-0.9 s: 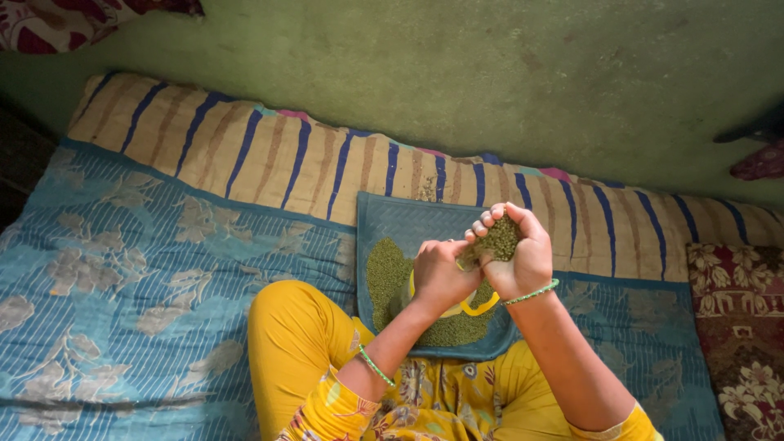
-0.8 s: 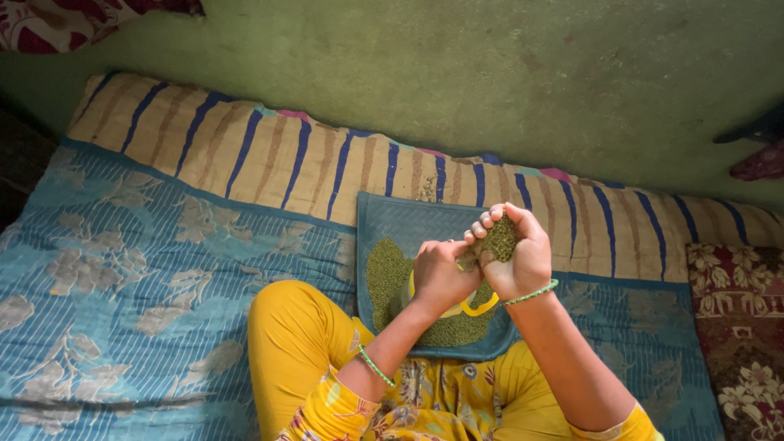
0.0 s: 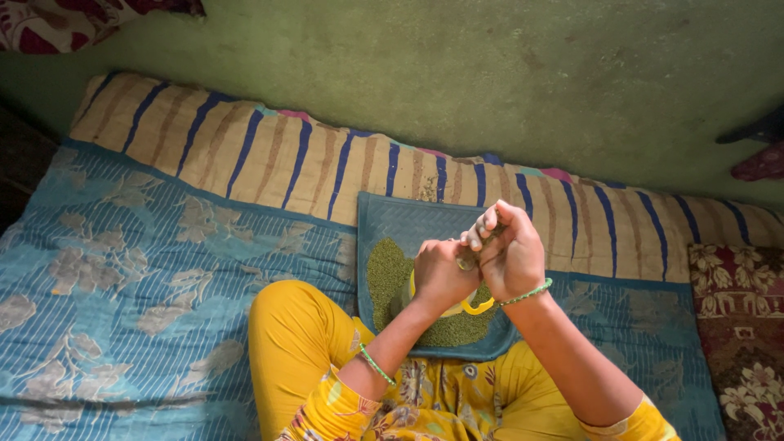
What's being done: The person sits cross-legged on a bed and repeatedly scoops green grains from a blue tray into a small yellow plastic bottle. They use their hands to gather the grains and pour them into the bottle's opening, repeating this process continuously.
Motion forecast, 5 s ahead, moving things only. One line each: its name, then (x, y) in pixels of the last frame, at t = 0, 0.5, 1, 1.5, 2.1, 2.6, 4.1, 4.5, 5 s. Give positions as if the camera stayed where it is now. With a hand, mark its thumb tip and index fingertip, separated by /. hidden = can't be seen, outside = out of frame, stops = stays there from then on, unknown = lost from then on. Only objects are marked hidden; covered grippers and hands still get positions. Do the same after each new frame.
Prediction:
handful of green grains: hidden hidden hidden hidden hidden (524, 244) (507, 239) (506, 239) (497, 245)
left hand: (479, 257)/(473, 255) (489, 256)/(482, 249) (498, 259)/(485, 250) (495, 258)/(484, 254) (497, 262)/(483, 260) (485, 256)/(476, 267) (494, 264)/(482, 256) stops
right hand: (506, 203)/(497, 226) (523, 204)/(518, 223) (487, 250)/(478, 253) (476, 277)/(467, 267) (490, 260)/(481, 252) (534, 218)/(535, 213) (518, 207)/(513, 214) (518, 205)/(512, 218) (514, 200)/(510, 223)

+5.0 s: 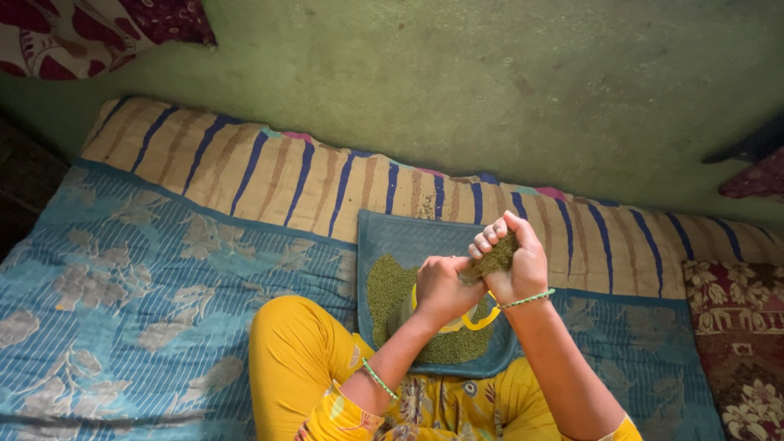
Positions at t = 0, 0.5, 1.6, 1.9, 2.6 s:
right hand: (511, 214)/(507, 236) (503, 215)/(497, 239) (505, 257)/(500, 267) (492, 294)/(483, 293) (471, 281)/(457, 270)

